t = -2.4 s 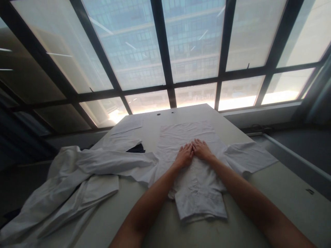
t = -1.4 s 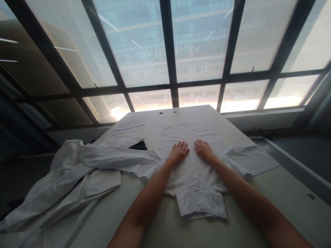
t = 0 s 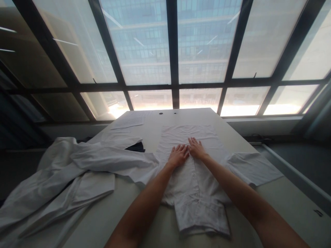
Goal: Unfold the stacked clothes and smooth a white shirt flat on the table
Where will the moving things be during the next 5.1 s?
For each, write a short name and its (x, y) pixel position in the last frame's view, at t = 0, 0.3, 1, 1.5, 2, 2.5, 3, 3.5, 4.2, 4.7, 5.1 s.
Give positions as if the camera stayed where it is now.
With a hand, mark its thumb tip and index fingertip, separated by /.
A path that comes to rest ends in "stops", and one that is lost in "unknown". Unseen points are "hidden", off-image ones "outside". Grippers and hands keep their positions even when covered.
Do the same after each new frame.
left hand: (189, 153)/(188, 147) (188, 154)/(187, 147) (174, 143)/(172, 138) (167, 144)/(164, 139) (188, 147)/(187, 141) (189, 147)/(187, 141) (189, 148)/(188, 141) (196, 142)/(194, 137) (182, 134)/(180, 131) (188, 136)/(188, 132) (188, 136)/(188, 132)
right hand: (188, 145)/(188, 139) (191, 149)/(191, 141) (190, 148)/(190, 142) (189, 149)/(189, 143) (189, 150)/(190, 143) (215, 138)/(219, 134) (193, 140)/(193, 135) (205, 136)/(207, 132) (206, 136)/(207, 132) (192, 135)/(190, 131) (207, 128)/(209, 125)

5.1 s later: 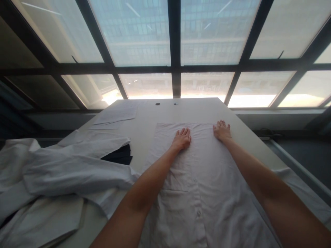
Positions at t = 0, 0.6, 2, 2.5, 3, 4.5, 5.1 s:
left hand: (190, 136)/(190, 130) (179, 128)/(178, 124) (205, 165)/(202, 153) (204, 167)/(203, 156) (200, 166)/(200, 154) stops
right hand: (214, 126)/(217, 122) (196, 135)/(196, 129) (214, 144)/(216, 138) (216, 144)/(218, 138) (202, 148)/(204, 140) (218, 144)/(218, 137) (290, 177)/(292, 171)

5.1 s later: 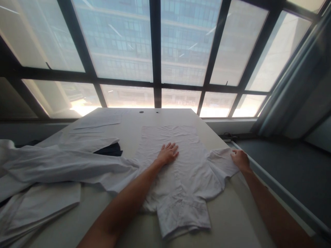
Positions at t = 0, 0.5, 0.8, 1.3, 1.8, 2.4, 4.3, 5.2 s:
right hand: (231, 153)/(233, 150) (235, 157)/(233, 156) (231, 145)/(232, 138) (227, 150)/(228, 147) (230, 153)/(231, 148) (194, 143)/(192, 139) (206, 148)/(207, 151) (219, 188)/(215, 182)

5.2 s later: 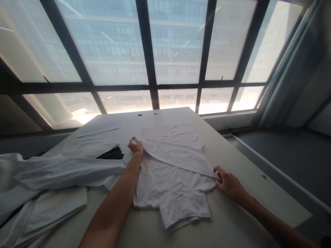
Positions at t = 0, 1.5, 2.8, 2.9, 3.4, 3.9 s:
left hand: (140, 142)/(135, 137) (211, 178)/(213, 168) (211, 183)/(215, 173) (211, 184)/(215, 173) (161, 139)/(160, 135) (145, 138)/(142, 139)
right hand: (218, 182)/(214, 176) (205, 145)/(205, 148) (204, 145)/(205, 148) (204, 144)/(205, 147) (203, 144)/(206, 149) (203, 144)/(205, 150)

